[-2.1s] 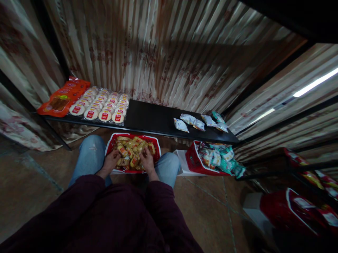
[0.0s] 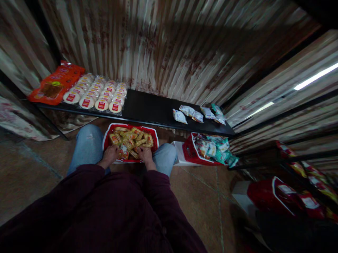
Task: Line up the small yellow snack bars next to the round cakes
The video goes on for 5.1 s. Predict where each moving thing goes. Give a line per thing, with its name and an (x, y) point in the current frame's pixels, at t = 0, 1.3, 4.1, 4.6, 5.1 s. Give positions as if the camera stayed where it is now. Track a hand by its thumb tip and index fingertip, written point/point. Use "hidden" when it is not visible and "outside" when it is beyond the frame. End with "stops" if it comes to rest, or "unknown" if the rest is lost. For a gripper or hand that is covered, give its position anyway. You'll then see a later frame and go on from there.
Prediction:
white snack packet: hidden (119, 145) (127, 150) (139, 143) (137, 141)
left hand: (118, 150)/(119, 152) (114, 142)/(111, 142) (119, 154)/(117, 151) (122, 155)/(123, 152) (124, 159)/(125, 154)
right hand: (138, 149)/(137, 151) (137, 152)/(138, 155) (136, 148)/(136, 148) (150, 143)/(152, 141) (132, 152)/(131, 154)

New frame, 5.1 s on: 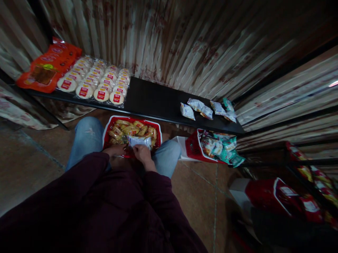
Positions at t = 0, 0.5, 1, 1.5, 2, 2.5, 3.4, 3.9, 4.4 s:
left hand: (125, 153)/(126, 148) (126, 151)/(126, 150) (124, 145)/(124, 147) (124, 153)/(124, 149) (125, 147)/(125, 146) (123, 139)/(123, 137) (140, 128)/(139, 126) (125, 129)/(129, 129) (125, 150)/(128, 147)
right hand: (134, 148)/(133, 149) (131, 153)/(131, 150) (129, 153)/(128, 150) (127, 155)/(127, 151) (125, 152)/(125, 145) (126, 146)/(127, 135) (144, 135)/(146, 131) (151, 135)/(149, 133) (129, 151)/(128, 149)

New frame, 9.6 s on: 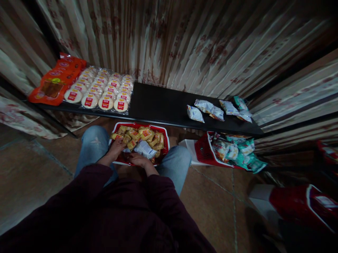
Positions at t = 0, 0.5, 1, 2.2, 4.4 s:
white snack packet: (145, 149) (145, 149) (145, 149) (132, 156) (127, 162)
left hand: (127, 143)/(125, 139) (128, 143)/(127, 146) (128, 149)/(127, 150) (128, 146)/(127, 146) (129, 155)/(128, 146)
right hand: (126, 158)/(125, 158) (124, 152)/(123, 150) (125, 154)/(124, 154) (140, 154)/(142, 154) (135, 153)/(136, 150)

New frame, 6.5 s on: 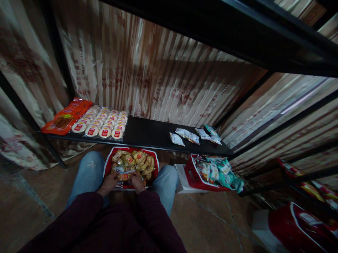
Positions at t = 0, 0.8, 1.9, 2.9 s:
small yellow snack bar: (124, 176) (125, 171) (122, 171) (121, 170)
left hand: (118, 179)/(122, 175) (124, 175)/(120, 173) (119, 172)/(118, 167) (120, 172)/(118, 169)
right hand: (129, 175)/(128, 176) (129, 171)/(131, 168) unknown

